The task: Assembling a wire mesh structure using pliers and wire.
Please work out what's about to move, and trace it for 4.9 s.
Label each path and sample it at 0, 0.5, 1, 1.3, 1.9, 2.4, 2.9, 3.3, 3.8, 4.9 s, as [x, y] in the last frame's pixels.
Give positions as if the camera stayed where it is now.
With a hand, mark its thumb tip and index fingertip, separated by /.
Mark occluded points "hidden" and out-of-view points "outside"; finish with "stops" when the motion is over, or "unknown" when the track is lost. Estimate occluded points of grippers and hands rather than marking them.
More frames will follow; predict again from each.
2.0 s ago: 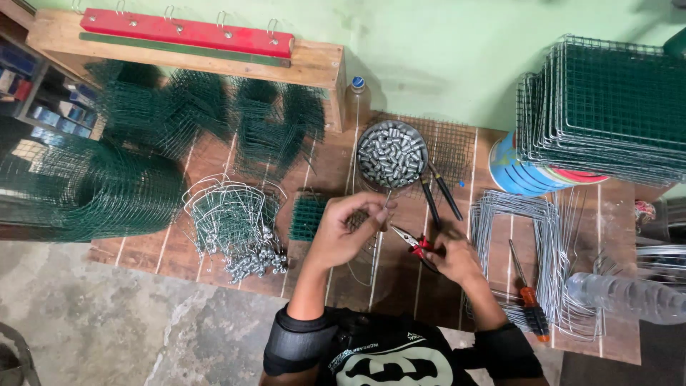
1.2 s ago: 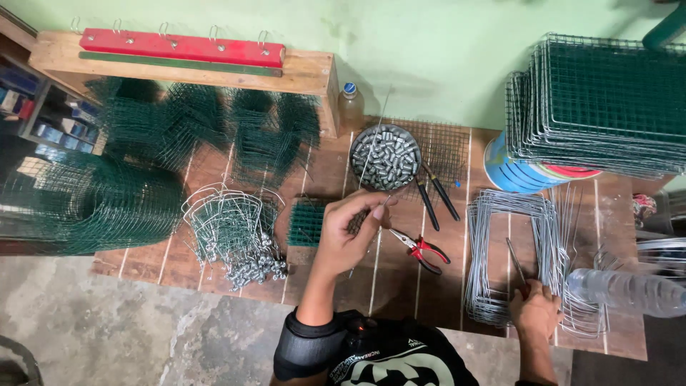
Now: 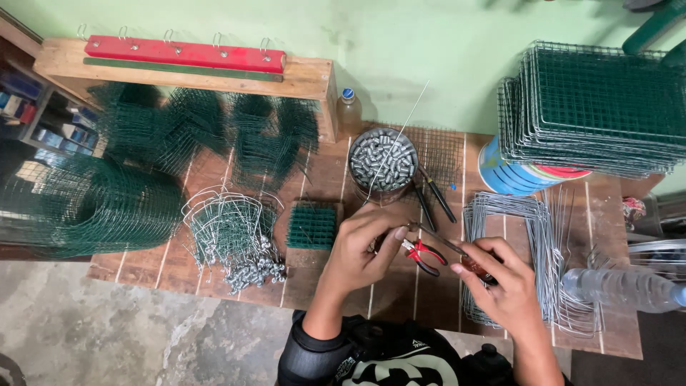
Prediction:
screwdriver with orange and black handle: [465, 257] [466, 271] [478, 290] [483, 299] [494, 320] [506, 328] [503, 327] [494, 315] [483, 289] [494, 312]
small mesh piece with long bent wire attached: [370, 206] [370, 205] [380, 212] [386, 214] [394, 222] [398, 220] [398, 222] [391, 216] [377, 216] [392, 224]
left hand: [403, 229]/[406, 223] [407, 239]/[407, 232] [413, 258]/[417, 253] [417, 267]/[420, 260] [425, 272]/[432, 268] [436, 278]/[422, 279] [440, 291]/[422, 283] [436, 284]/[417, 279] [437, 268]/[423, 263] [421, 272]/[446, 250]
right hand: [457, 266]/[462, 244] [457, 285]/[462, 259] [473, 313]/[470, 279] [485, 321]/[471, 292] [517, 355]/[483, 310] [523, 352]/[493, 322] [516, 351]/[495, 342] [497, 342]/[490, 331] [472, 311]/[491, 289] [491, 346]/[492, 327]

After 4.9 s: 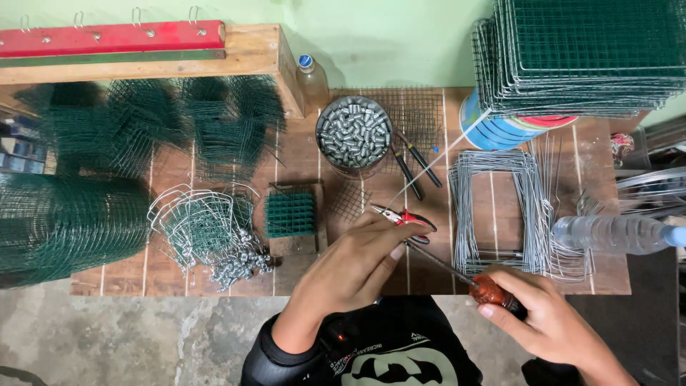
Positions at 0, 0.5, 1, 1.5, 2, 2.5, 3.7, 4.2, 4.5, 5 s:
small mesh piece with long bent wire attached: [362, 207] [361, 197] [361, 196] [361, 198] [360, 203] [357, 208] [343, 218] [359, 213] [353, 212] [344, 211]
left hand: [399, 254]/[423, 227] [399, 254]/[405, 238] [397, 247]/[413, 226] [383, 255]/[410, 218] [401, 240]/[407, 244] [414, 274]/[406, 259] [422, 289]/[395, 279] [420, 291]/[402, 280] [423, 283]/[400, 270] [416, 268]/[393, 261]
right hand: [481, 310]/[481, 290] [493, 322]/[479, 300] [489, 307]/[483, 308] [478, 305]/[476, 309] [480, 304]/[476, 308] [500, 316]/[486, 306] [477, 286]/[478, 264] [481, 316]/[480, 279] [495, 309]/[483, 284] [492, 298]/[487, 264]

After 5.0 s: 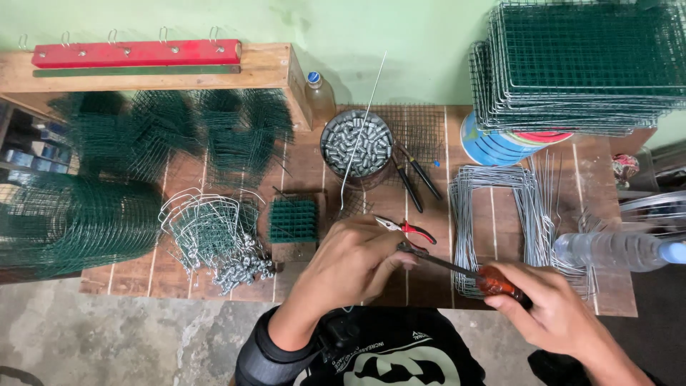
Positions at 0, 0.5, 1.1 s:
left hand: [414, 262]/[392, 255] [421, 271]/[417, 275] [416, 268]/[408, 274]
right hand: [490, 302]/[487, 268] [481, 269]/[499, 252] [491, 293]/[500, 265]

